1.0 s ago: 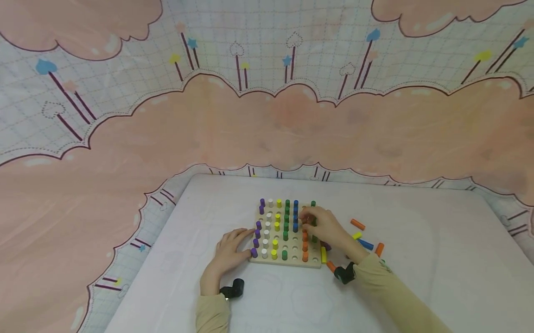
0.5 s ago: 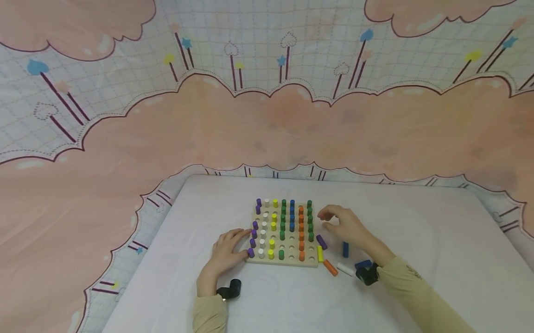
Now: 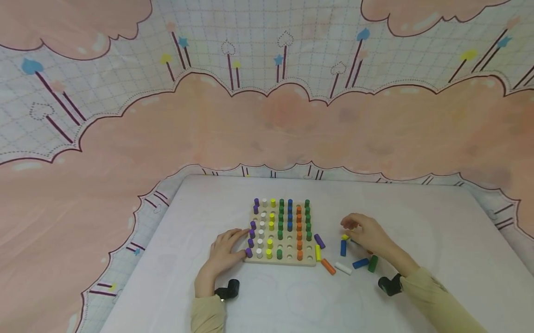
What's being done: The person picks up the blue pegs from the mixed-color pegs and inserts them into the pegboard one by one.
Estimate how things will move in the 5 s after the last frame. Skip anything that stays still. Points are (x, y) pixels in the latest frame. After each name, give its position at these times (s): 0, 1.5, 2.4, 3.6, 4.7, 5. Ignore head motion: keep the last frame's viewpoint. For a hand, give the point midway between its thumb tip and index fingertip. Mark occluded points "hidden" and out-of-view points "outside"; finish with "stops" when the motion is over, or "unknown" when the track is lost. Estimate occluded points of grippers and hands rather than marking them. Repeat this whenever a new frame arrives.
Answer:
blue peg: hidden (355, 239) (341, 227) (303, 225) (290, 233) (290, 233)
right hand: (337, 228) (348, 238) (332, 227) (295, 225) (283, 232) (283, 233)

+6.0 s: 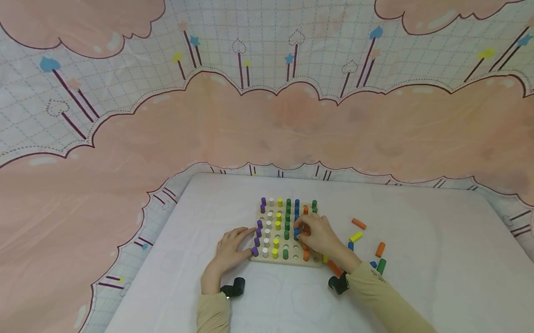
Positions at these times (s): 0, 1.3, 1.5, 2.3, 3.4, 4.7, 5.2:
blue peg: (351, 246) (351, 246) (351, 246) (351, 246) (347, 249) (341, 242) (334, 240)
right hand: (289, 233) (301, 230) (311, 229) (344, 241) (338, 243) (332, 243) (326, 241)

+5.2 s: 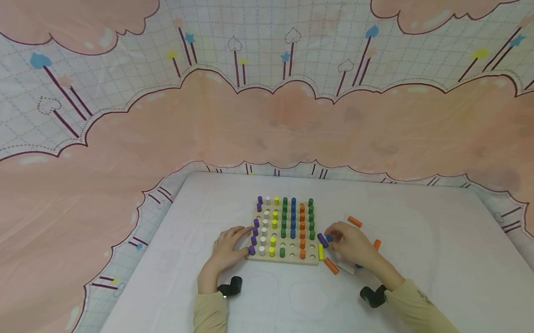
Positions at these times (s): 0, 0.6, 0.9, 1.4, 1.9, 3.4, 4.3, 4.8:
blue peg: (330, 239) (318, 236) (311, 235) (298, 237) (295, 239) stops
right hand: (322, 240) (309, 237) (302, 236) (290, 237) (287, 240) (286, 241) (312, 238) (333, 249)

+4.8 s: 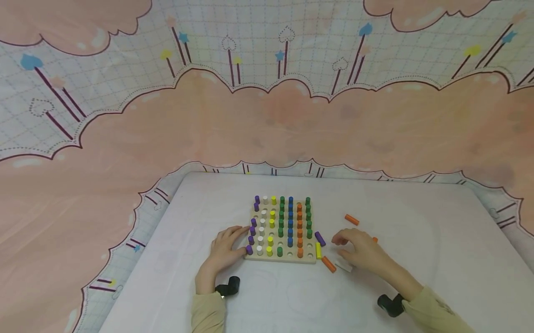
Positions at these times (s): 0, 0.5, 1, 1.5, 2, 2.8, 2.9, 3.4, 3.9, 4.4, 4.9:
blue peg: (362, 260) (362, 260) (361, 261) (360, 260) (350, 255) (324, 246) (320, 246) (303, 243) (293, 245) (292, 249) (291, 251)
right hand: (330, 247) (346, 256) (350, 261) (348, 262) (340, 256) (316, 248) (313, 247) (295, 244) (287, 246) (286, 250) (285, 250)

